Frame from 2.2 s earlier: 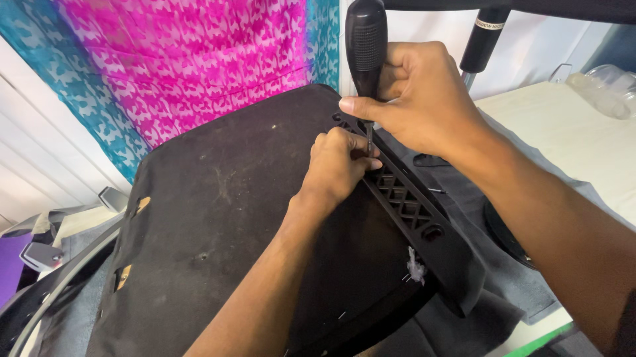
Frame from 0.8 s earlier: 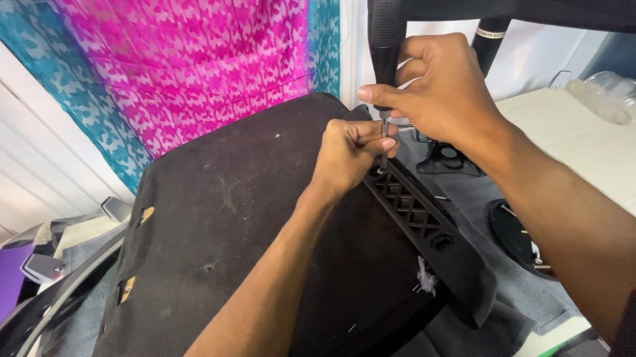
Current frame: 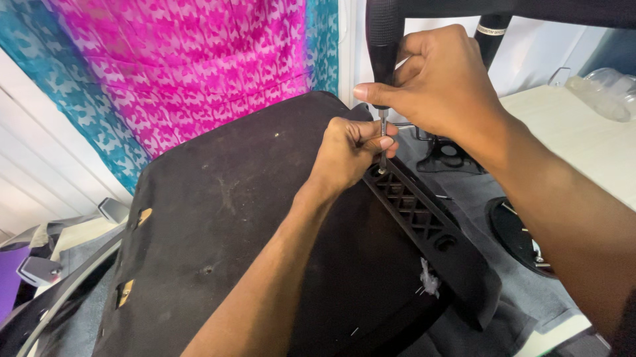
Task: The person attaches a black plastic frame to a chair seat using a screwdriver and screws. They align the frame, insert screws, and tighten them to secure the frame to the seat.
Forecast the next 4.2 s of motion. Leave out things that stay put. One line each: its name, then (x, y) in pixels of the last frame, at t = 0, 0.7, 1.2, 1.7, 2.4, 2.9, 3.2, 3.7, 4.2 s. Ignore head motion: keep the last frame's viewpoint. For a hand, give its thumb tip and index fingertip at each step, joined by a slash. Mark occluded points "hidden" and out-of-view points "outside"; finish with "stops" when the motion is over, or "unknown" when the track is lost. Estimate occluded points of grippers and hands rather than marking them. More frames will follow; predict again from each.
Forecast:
left hand: (391, 137)/(396, 137) (391, 146)/(394, 138) (392, 146)/(399, 145) (395, 141)/(400, 140) (392, 144)/(391, 128) (395, 145)/(395, 130) (398, 146)/(385, 150) (391, 137)/(388, 129) (396, 144)/(390, 130)
right hand: (364, 94)/(400, 90) (365, 108)/(372, 93) (365, 92)/(375, 76) (361, 89)/(370, 67) (366, 104)/(383, 88) (371, 100)/(367, 67) (359, 104)/(353, 86) (359, 94)/(376, 93) (357, 100)/(366, 80)

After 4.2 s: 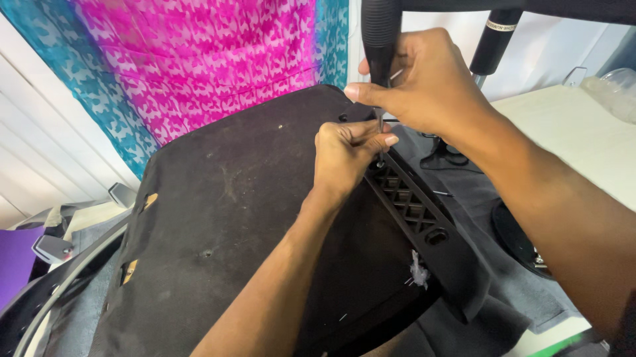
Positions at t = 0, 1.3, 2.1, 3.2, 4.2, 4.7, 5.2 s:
left hand: (393, 137)/(388, 123) (389, 139)/(385, 124) (391, 138)/(396, 125) (395, 136)/(391, 124) (393, 128)/(395, 123) (401, 133)/(401, 131) (396, 139)/(393, 145)
right hand: (353, 93)/(363, 73) (365, 99)/(360, 80) (361, 93)/(365, 78) (358, 89)/(359, 73) (356, 80)/(356, 61) (344, 42)/(356, 63) (336, 62)/(378, 75)

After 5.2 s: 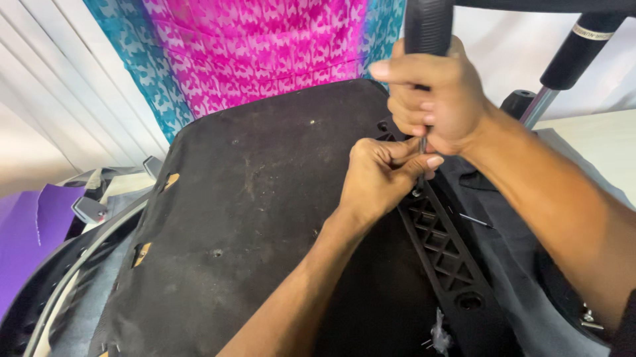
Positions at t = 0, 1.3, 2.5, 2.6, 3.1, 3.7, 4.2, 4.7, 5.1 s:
black-handled screwdriver: (426, 94) (514, 168) (459, 87) (447, 87) (417, 96) (402, 109) (460, 84) (439, 85) (428, 86)
black plastic lattice frame: (447, 258) (449, 242) stops
left hand: (435, 160)/(431, 164) (366, 137)/(374, 129) (403, 125)/(411, 108) (412, 141)/(422, 112) (420, 165)/(428, 148) (421, 168)/(419, 164) (427, 168)/(438, 147) (433, 156)/(439, 137) (428, 156)/(435, 143)
right hand: (381, 69)/(427, 90) (534, 137)/(535, 148) (453, 1)/(463, 23) (426, 14)/(433, 41) (364, 61)/(392, 91) (348, 113)/(381, 124) (436, 36)/(461, 58) (402, 75)/(410, 77) (406, 107)/(436, 95)

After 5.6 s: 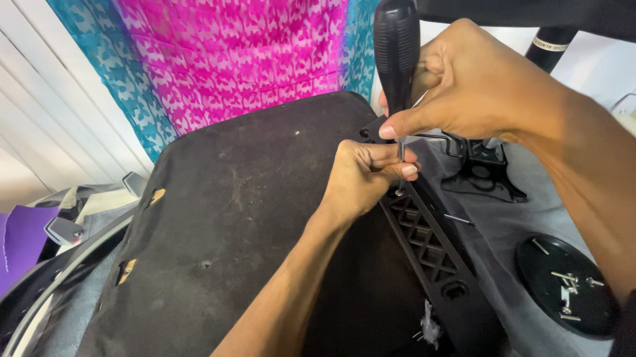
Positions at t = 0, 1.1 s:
black-handled screwdriver: (399, 101) (446, 193)
left hand: (415, 168)/(416, 160) (316, 197)/(282, 177)
right hand: (389, 131)/(392, 116) (394, 188)/(408, 183)

